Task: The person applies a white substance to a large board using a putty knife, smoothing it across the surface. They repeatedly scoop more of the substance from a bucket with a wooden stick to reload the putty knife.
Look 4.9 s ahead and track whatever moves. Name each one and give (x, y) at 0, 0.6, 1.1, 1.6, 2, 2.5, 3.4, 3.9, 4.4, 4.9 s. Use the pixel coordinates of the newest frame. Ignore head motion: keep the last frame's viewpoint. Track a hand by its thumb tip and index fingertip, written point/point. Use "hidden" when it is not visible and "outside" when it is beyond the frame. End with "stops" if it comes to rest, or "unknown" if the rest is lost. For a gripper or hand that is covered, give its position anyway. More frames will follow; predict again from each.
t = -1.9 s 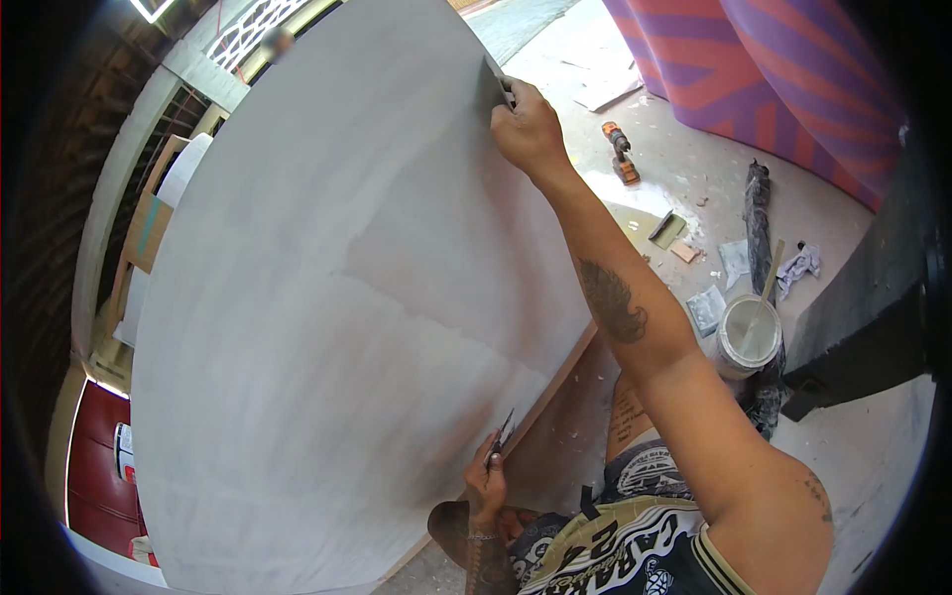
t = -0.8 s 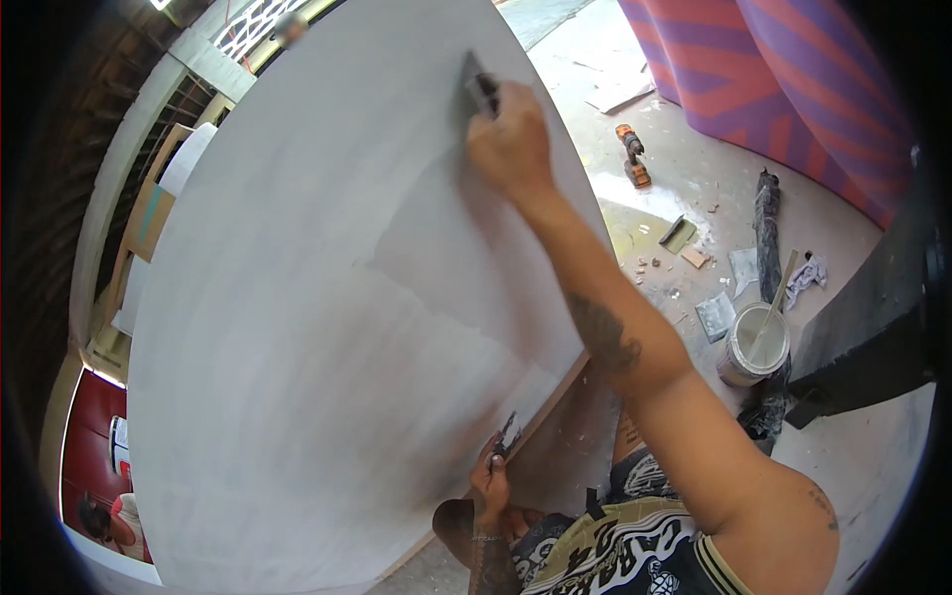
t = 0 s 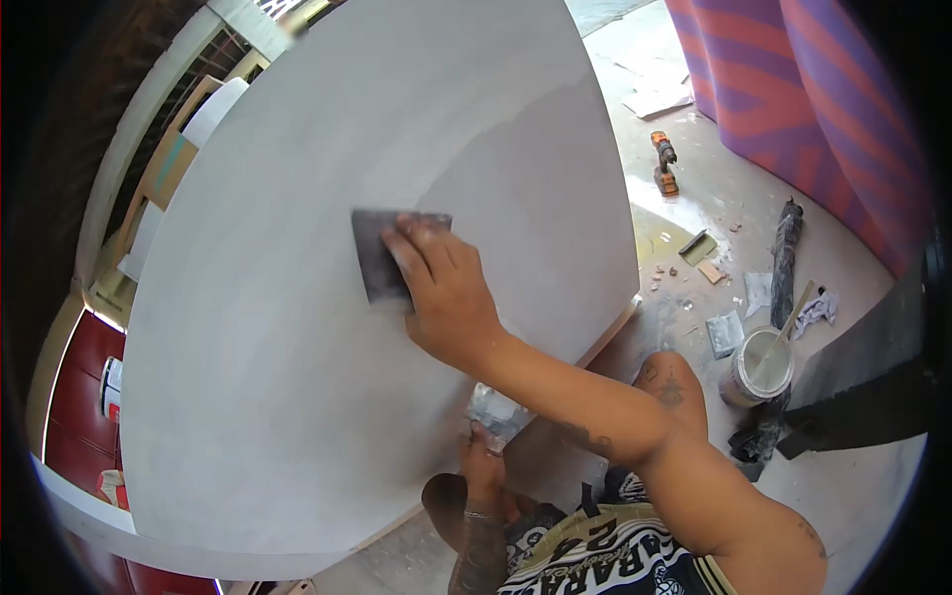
wide metal putty blade: (393, 254) (721, 383) (778, 366) (792, 394) (779, 396) (780, 401) (773, 403) (816, 389) (805, 435) (792, 452)
putty-smeared metal blade: (498, 412) (544, 372) (739, 408) (735, 409) (732, 410) (729, 411) (723, 412) (734, 392) (751, 371) (748, 382)
wooden stirring stick: (791, 318) (791, 318) (787, 315) (796, 342) (777, 356) (791, 348) (783, 354) (833, 338) (809, 370) (794, 412)
left hand: (469, 421)/(480, 411) (516, 365)/(531, 353) (743, 387)/(739, 389) (742, 406)/(736, 405) (738, 403)/(730, 403) (739, 400)/(732, 397) (733, 399)/(729, 397) (738, 369)/(733, 377) (739, 349)/(748, 355) (745, 358)/(745, 368)
right hand: (411, 290)/(396, 240) (745, 386)/(738, 375) (776, 324)/(782, 322) (784, 357)/(786, 345) (766, 361)/(768, 352) (779, 354)/(781, 356) (772, 358)/(772, 359) (828, 339)/(829, 337) (812, 409)/(812, 398) (801, 445)/(794, 432)

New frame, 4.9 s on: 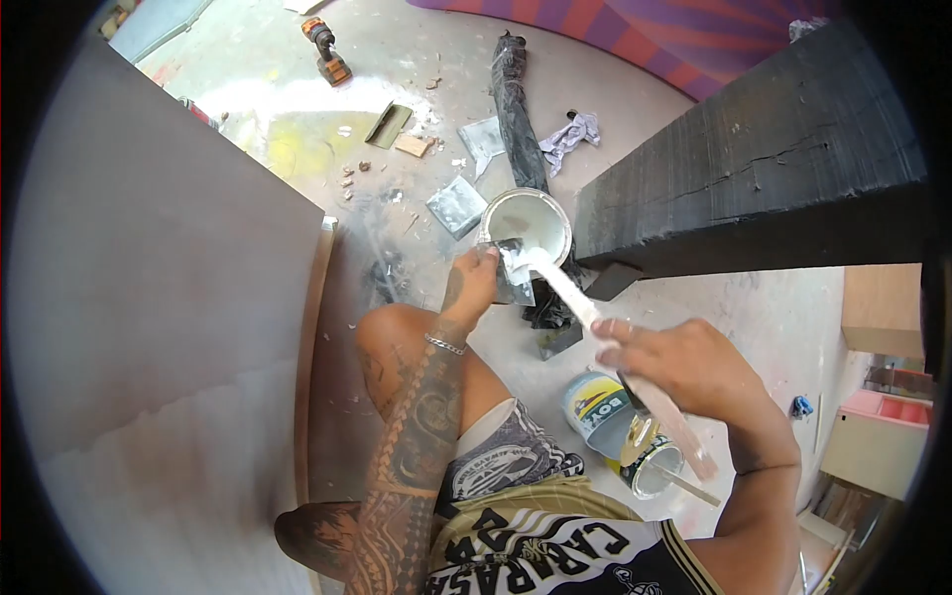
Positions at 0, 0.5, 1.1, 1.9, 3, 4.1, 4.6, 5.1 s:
wide metal putty blade: (632, 390) (587, 294) (354, 424) (238, 448) hidden hidden hidden hidden
putty-smeared metal blade: (510, 274) (450, 256) (291, 470) (232, 490) (252, 517) (260, 515) (266, 511) (267, 505)
wooden stirring stick: (613, 348) (556, 185) stops
left hand: (492, 248)/(498, 257) (433, 277)/(434, 250) (315, 514)/(318, 514) (204, 490)/(208, 467) (226, 531)/(220, 506) (234, 528)/(233, 506) (241, 524)/(239, 503) (240, 518)/(241, 499)
right hand: (642, 372)/(621, 362) (593, 253)/(590, 261) (340, 380)/(307, 395) (286, 464)/(243, 473) unknown

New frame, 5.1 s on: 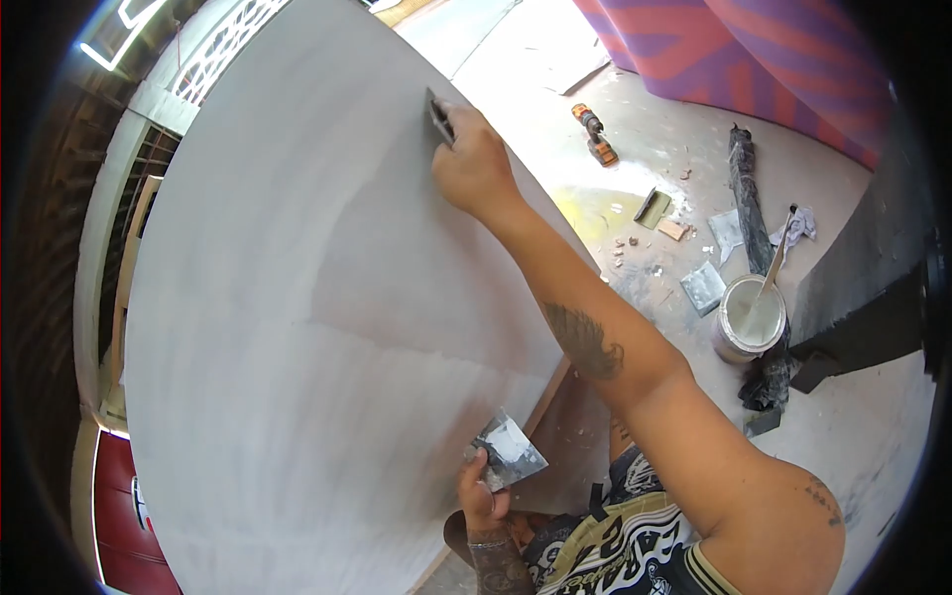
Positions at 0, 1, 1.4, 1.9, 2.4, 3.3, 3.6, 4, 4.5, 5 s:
wide metal putty blade: (439, 118) (350, 249) (357, 361) (452, 129) (437, 138) (403, 214) (342, 380) (513, 443) (545, 297) (461, 157)
putty-smeared metal blade: (507, 451) (502, 452) (503, 456) (503, 457) (503, 458) (499, 462) (457, 471) (446, 463) (508, 428) (519, 451)
right hand: (449, 145)/(441, 104) (379, 275)/(345, 226) (387, 374)/(337, 351) (451, 152)/(449, 120) (439, 161)/(436, 123) (406, 240)/(396, 195) (374, 399)/(321, 368) (544, 446)/(495, 439) (571, 295)/(553, 282) (478, 188)/(471, 144)

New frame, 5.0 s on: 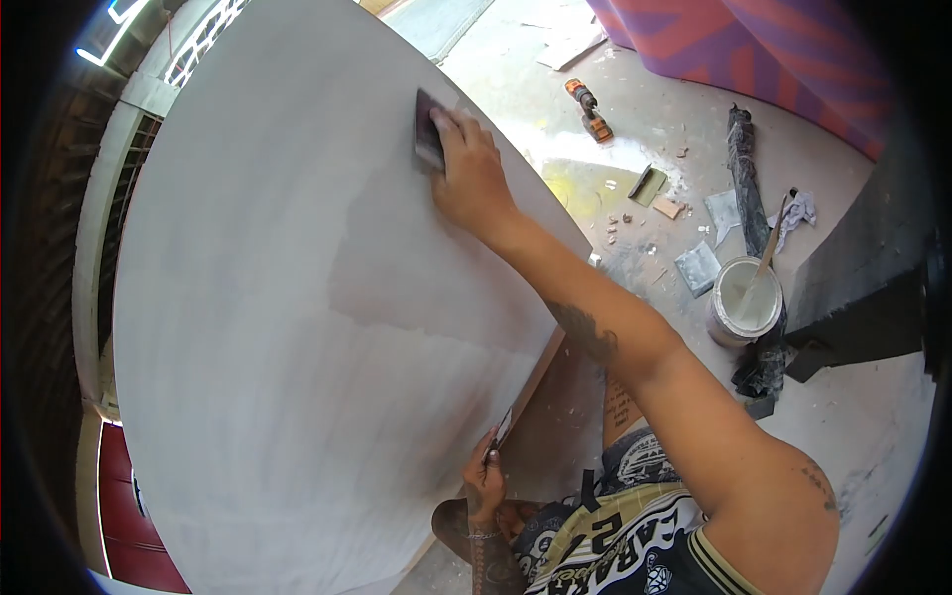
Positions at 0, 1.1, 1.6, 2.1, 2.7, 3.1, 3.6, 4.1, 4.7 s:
wide metal putty blade: (430, 131) (476, 113) (436, 89) (470, 106) (423, 129) (475, 111) (457, 117) (484, 162) (389, 354)
putty-smeared metal blade: (500, 431) (500, 429) (501, 431) (502, 434) (503, 431) (511, 422) (507, 425) (510, 423) (447, 418)
left hand: (493, 449)/(489, 429) (493, 444)/(489, 424) (495, 448)/(492, 429) (495, 452)/(494, 432) (497, 449)/(493, 429) (503, 440)/(502, 421) (501, 441)/(498, 422) (504, 439)/(501, 419) (426, 431)/(436, 416)
right hand: (448, 162)/(440, 117) (469, 131)/(474, 105) (442, 124)/(446, 79) (464, 124)/(469, 94) (446, 155)/(430, 112) (470, 128)/(470, 103) (469, 144)/(457, 108) (485, 186)/(480, 150) (439, 376)/(382, 357)

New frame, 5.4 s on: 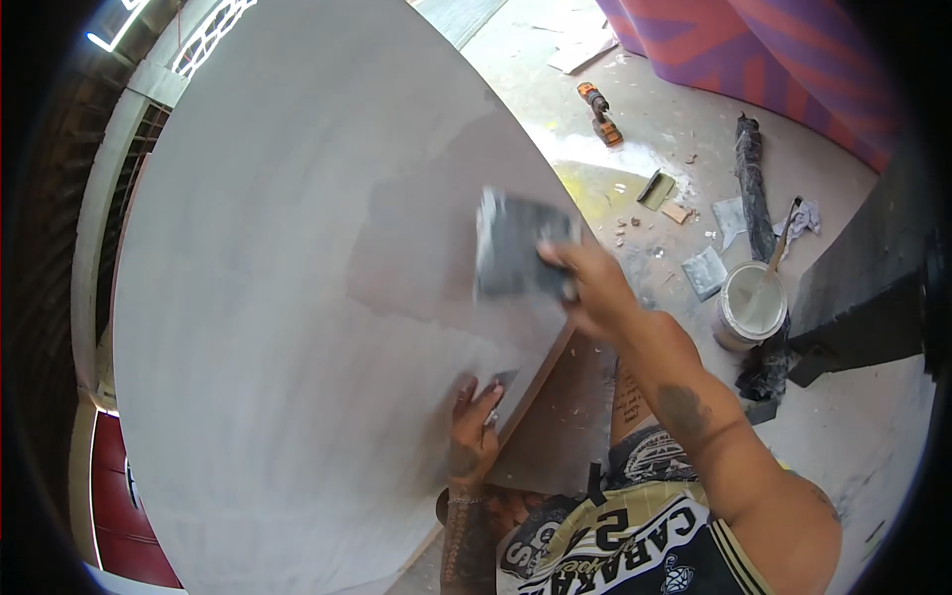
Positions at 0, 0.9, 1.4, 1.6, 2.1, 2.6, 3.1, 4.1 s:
wide metal putty blade: (521, 247) (477, 121) (368, 275) (401, 321) (348, 309) (608, 355) (766, 300) (762, 336)
putty-smeared metal blade: (500, 394) (509, 421) (509, 418) (515, 418) (462, 431) (501, 384) (733, 367) (737, 373)
wooden stirring stick: (776, 257) (776, 257) (776, 257) (776, 257) (776, 257) (776, 257) (780, 248) (789, 290)
left hand: (482, 420)/(498, 390) (501, 437)/(498, 417) (504, 429)/(503, 412) (511, 429)/(509, 414) (436, 443)/(439, 428) (475, 379)/(492, 357) (737, 346)/(731, 342) (738, 375)/(735, 374)
right hand: (546, 246)/(529, 239) (481, 145)/(477, 111) (392, 306)/(357, 267) (427, 338)/(391, 324) (372, 335)/(334, 295) (647, 384)/(610, 359) (767, 256)/(774, 263) (769, 290)/(774, 301)

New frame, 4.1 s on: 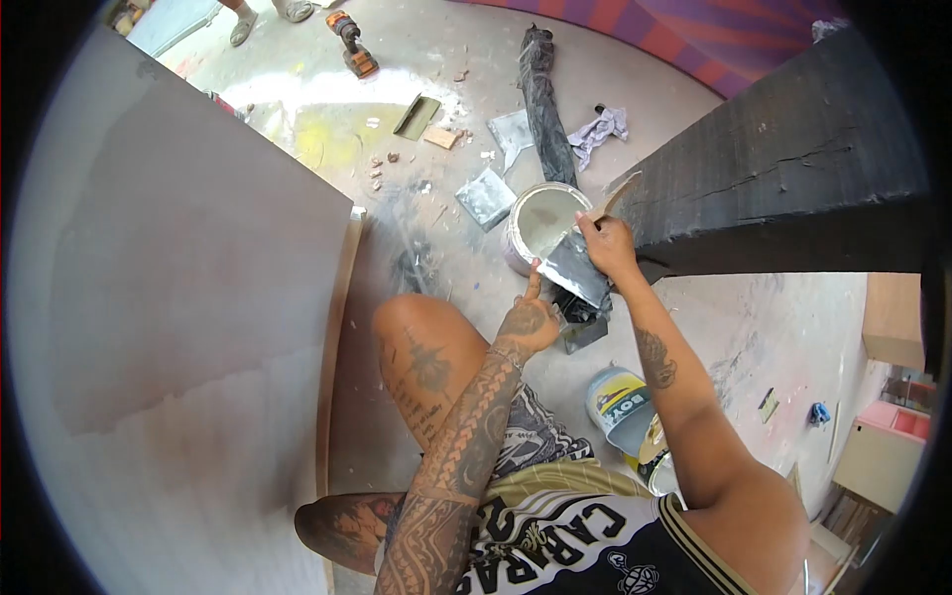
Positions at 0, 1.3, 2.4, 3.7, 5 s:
wide metal putty blade: (576, 269) (648, 349) (395, 405) (268, 503) (122, 94)
putty-smeared metal blade: (552, 312) (560, 272) (300, 403) (264, 512) (271, 509)
wooden stirring stick: (602, 211) (677, 286) (606, 215) stops
left hand: (554, 316)/(549, 313) (549, 254)/(552, 254) (358, 451)/(314, 475) (232, 503)/(235, 485) (242, 521)/(244, 496)
right hand: (576, 217)/(584, 226) (648, 297)/(654, 270) (395, 352)/(373, 365) (318, 513)/(285, 526) (130, 117)/(129, 68)

